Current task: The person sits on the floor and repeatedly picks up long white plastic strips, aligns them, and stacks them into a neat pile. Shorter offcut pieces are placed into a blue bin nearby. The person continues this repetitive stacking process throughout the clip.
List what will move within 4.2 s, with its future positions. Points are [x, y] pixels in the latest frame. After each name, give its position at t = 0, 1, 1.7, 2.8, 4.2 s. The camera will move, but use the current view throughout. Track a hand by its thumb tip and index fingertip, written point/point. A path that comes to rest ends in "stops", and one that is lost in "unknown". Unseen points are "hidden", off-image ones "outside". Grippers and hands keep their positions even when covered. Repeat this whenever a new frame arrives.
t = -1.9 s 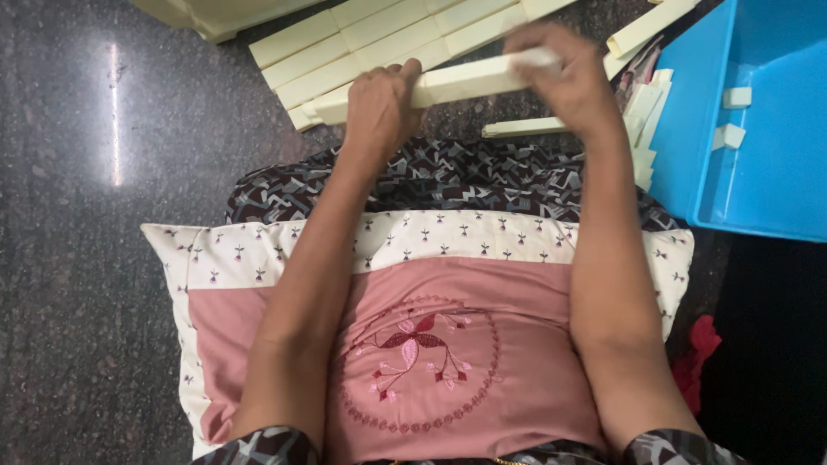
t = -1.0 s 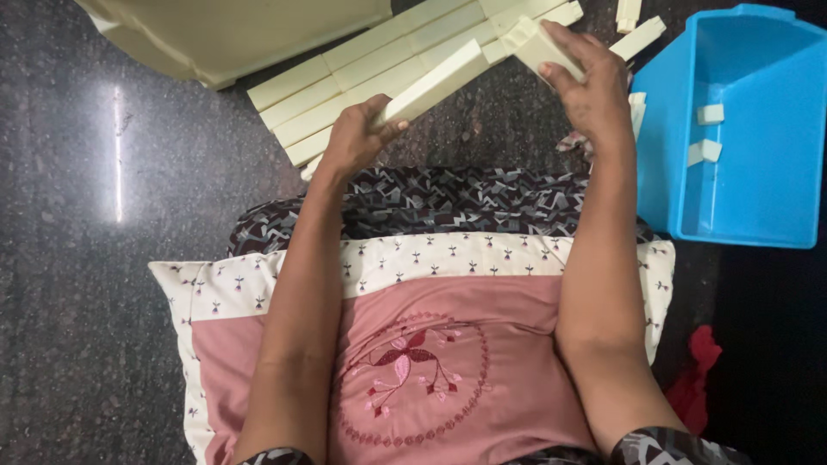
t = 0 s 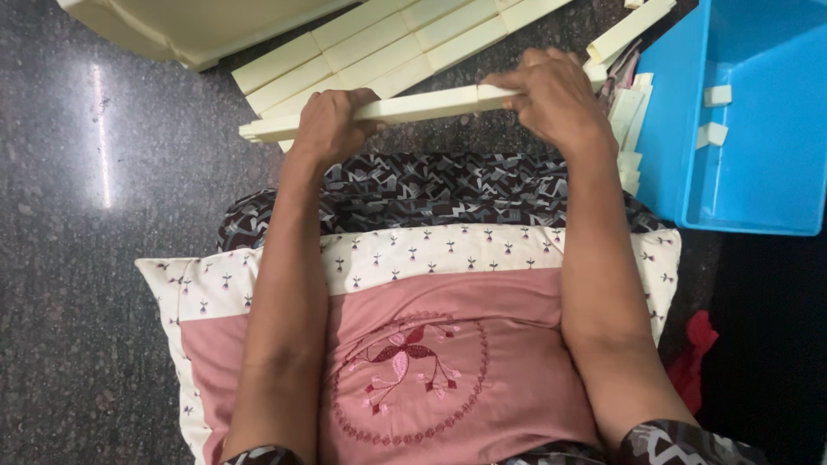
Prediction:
cream plastic strip segment: [297, 125] [267, 176] [270, 195] [298, 189] [289, 165]
cream plastic strip segment: [420, 106] [358, 130] [352, 144] [366, 152] [386, 134]
cream plastic strip segment: [540, 85] [446, 90] [442, 93] [462, 107] [488, 104]
cream plastic strip segment: [631, 28] [631, 28] [544, 65] [644, 53] [607, 66]
left hand: [384, 131]/[379, 109] [389, 144]/[382, 108] [383, 147]/[367, 112] [414, 152]/[405, 107] [395, 149]/[394, 108]
right hand: [511, 103]/[491, 85] [546, 86]/[584, 45] [496, 86]/[498, 80] [740, 59]/[739, 25] [662, 43]/[662, 28]

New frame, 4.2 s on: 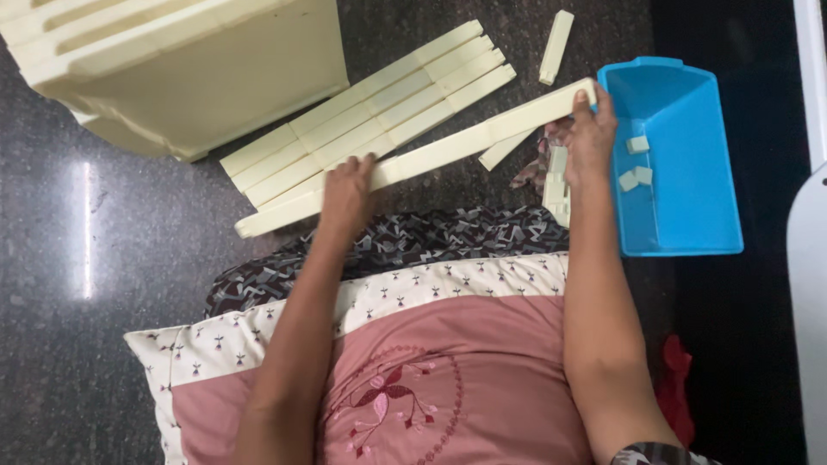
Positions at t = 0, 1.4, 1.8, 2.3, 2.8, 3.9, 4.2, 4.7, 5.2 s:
cream plastic strip segment: [280, 214] [239, 192] [266, 201] [310, 223] [295, 217] [275, 226] stops
cream plastic strip segment: [364, 182] [334, 165] [350, 169] [375, 181] [367, 176] [338, 187] stops
cream plastic strip segment: [450, 150] [422, 137] [424, 137] [441, 139] [435, 135] [407, 148] stops
cream plastic strip segment: [543, 111] [503, 112] [493, 109] [508, 95] [504, 93] [490, 100] stops
cream plastic strip segment: [556, 46] [556, 46] [556, 46] [556, 46] [556, 46] [556, 46] [594, 23] [366, 165] [347, 196]
left hand: [374, 196]/[369, 161] [343, 155]/[355, 158] [359, 164]/[370, 170] [362, 199]/[356, 186] [335, 197]/[327, 174] [374, 184]/[365, 147] [379, 175]/[369, 142] [352, 156]/[354, 150] [344, 176]/[340, 178]
right hand: [584, 89]/[583, 79] [480, 128]/[486, 97] [434, 157]/[437, 113] [442, 147]/[452, 110] [445, 166]/[447, 113] [545, 83]/[565, 58] [564, 75]/[567, 61] [418, 177]/[412, 167] [460, 166]/[473, 143]

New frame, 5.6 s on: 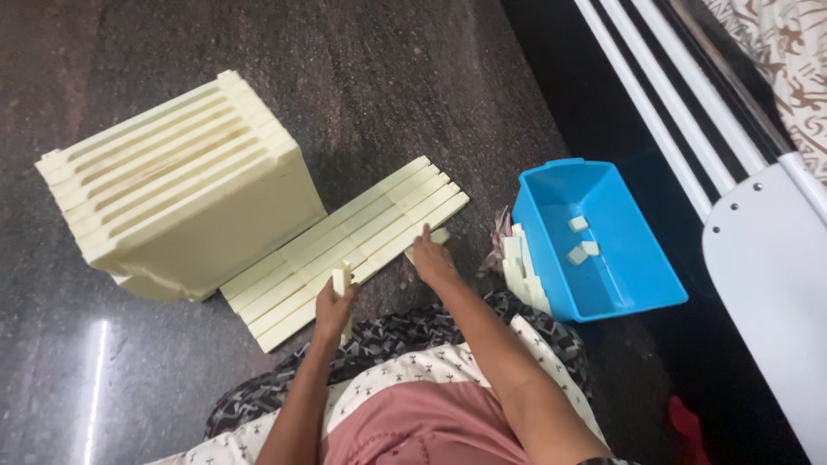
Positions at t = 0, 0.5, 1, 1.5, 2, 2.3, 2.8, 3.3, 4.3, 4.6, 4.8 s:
cream plastic strip segment: [342, 300] [336, 333] [329, 393] [330, 368] [331, 363] [332, 364] [338, 361] [342, 363] [340, 363] [336, 342] [335, 344]
cream plastic strip segment: [428, 244] [414, 285] [416, 323] [428, 310] [429, 313] [430, 306] [446, 255] [428, 272] [406, 277] stops
cream plastic strip segment: hidden hidden hidden hidden hidden hidden [521, 283] [521, 283] [521, 283] [519, 257] [518, 245]
left hand: [353, 288]/[350, 280] [371, 291]/[362, 278] [371, 330]/[352, 317] [370, 322]/[369, 311] [368, 324]/[368, 311] [374, 320]/[373, 307] [391, 311]/[372, 294] [387, 308]/[370, 296] [392, 307]/[368, 298] [388, 301]/[369, 281] [386, 302]/[372, 275]
right hand: [419, 251]/[422, 240] [399, 290]/[413, 263] [398, 324]/[374, 292] [407, 319]/[391, 295] [410, 325]/[391, 302] [409, 317]/[390, 291] [460, 248]/[464, 220] [448, 260]/[445, 236] [444, 235]/[448, 236] [502, 237]/[520, 232] [496, 232]/[512, 221]

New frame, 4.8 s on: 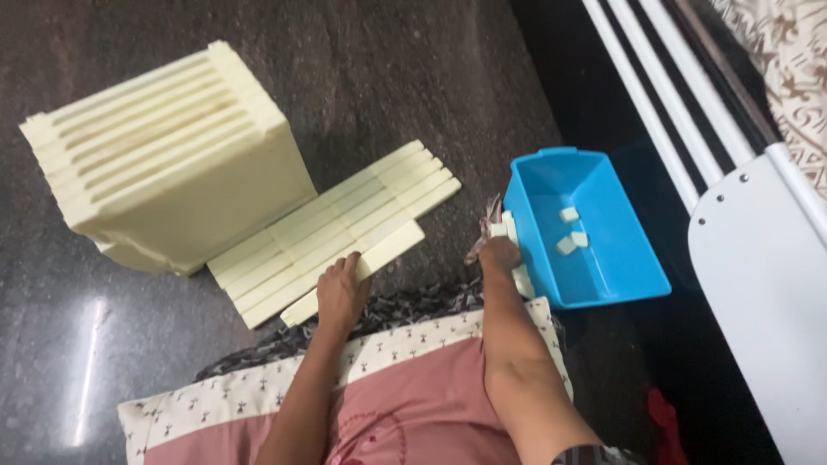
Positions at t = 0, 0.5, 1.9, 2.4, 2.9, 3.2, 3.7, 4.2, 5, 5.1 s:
cream plastic strip segment: [318, 297] [276, 311] [283, 300] [302, 297] [295, 303] [292, 301] [293, 297] [287, 305] [279, 314] [282, 315]
cream plastic strip segment: [390, 249] [354, 253] [359, 251] [359, 241] [361, 239] [360, 244] [363, 245] [360, 250] [354, 268] [354, 268]
cream plastic strip segment: [499, 238] [404, 258] [437, 211] [411, 202] [380, 245] [398, 188] [414, 199] [412, 201] [412, 228] [412, 226]
cream plastic strip segment: hidden hidden hidden hidden [489, 254] [489, 254] [489, 254] [489, 254] [516, 253] [511, 255]
left hand: [370, 280]/[358, 253] [331, 286]/[319, 259] [342, 278]/[333, 247] [345, 274]/[333, 247] [344, 276]/[334, 247] [344, 274]/[333, 256] [346, 275]/[336, 255] [344, 276]/[336, 261] [337, 294]/[332, 272] [338, 295]/[331, 273]
right hand: [480, 229]/[496, 220] [381, 265]/[381, 234] [464, 189]/[473, 195] [437, 199]/[444, 192] [403, 242]/[405, 215] [426, 212]/[431, 193] [409, 209]/[410, 201] [397, 219]/[401, 211] [499, 255]/[521, 250] [496, 257]/[520, 252]

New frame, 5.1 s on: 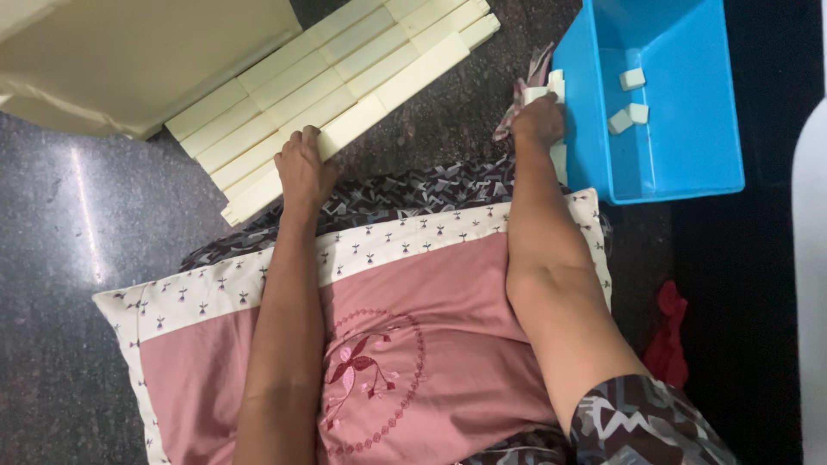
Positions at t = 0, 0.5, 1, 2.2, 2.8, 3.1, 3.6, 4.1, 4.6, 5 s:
cream plastic strip segment: [265, 189] [265, 188] [240, 192] [236, 180] [246, 192] [266, 203] [188, 122] [409, 41] outside [498, 61]
cream plastic strip segment: [346, 128] [349, 126] [321, 127] [326, 134] [339, 142] [352, 148] [303, 109] [474, 3] [477, 55] [433, 105]
cream plastic strip segment: [424, 72] [426, 70] [400, 66] [417, 89] [423, 95] [420, 105] [403, 99] [450, 55] [406, 114] [370, 148]
cream plastic strip segment: [536, 106] [522, 86] [498, 45] [516, 38] [509, 49] [482, 64] [480, 90] [420, 116] [342, 166] [301, 192]
left hand: [329, 162]/[318, 135] [340, 156]/[322, 133] [322, 151]/[307, 124] [324, 152]/[315, 123] [337, 165]/[325, 133] [339, 170]/[336, 138] [337, 119]/[344, 78] [360, 173]/[340, 160] [369, 222]/[356, 210] [331, 188]/[320, 166]
right hand: [519, 109]/[549, 103] [506, 84]/[537, 63] [499, 35]/[518, 18] [519, 18]/[521, 21] [490, 44]/[492, 46] [424, 105]/[431, 109] [409, 117]/[409, 73] [454, 9]/outside [439, 80]/[434, 86] [402, 137]/[406, 147]

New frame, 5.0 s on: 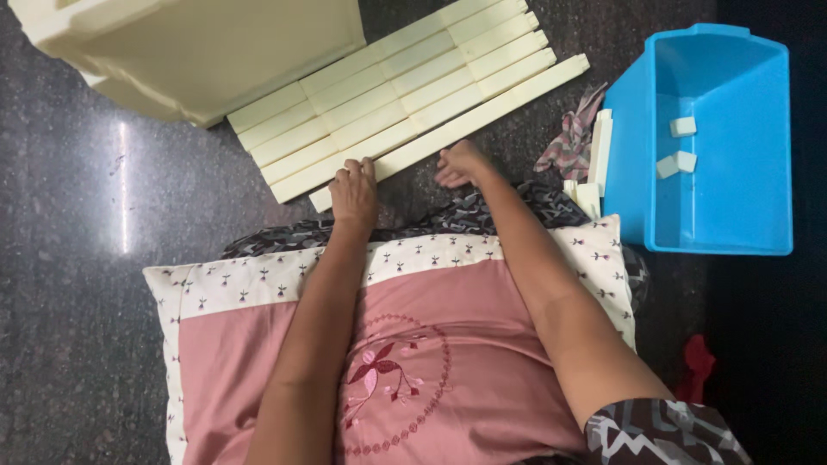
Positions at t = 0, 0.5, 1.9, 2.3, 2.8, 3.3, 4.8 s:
cream plastic strip segment: [553, 79] [522, 75] [539, 67] [533, 104] stops
cream plastic strip segment: [485, 115] [461, 118] [449, 112] [450, 127] stops
cream plastic strip segment: [416, 151] [388, 153] [396, 135] [382, 167] stops
cream plastic strip segment: [345, 186] [324, 196] [302, 182] [302, 193] stops
bunch of cream plastic strips: [583, 199] [583, 199] [583, 199] [583, 199] [575, 198] [568, 198] [365, 192]
left hand: [372, 186]/[365, 164] [362, 192]/[346, 172] [319, 170]/[314, 137] [325, 173]/[316, 137] [360, 178]/[340, 146] [391, 192]/[375, 158] [379, 178]/[375, 174]
right hand: [444, 146]/[447, 157] [465, 144]/[486, 110] [455, 142]/[464, 112] [575, 145]/[591, 144] [566, 192]/[582, 176] [544, 173]/[558, 150] [533, 154]/[569, 153]

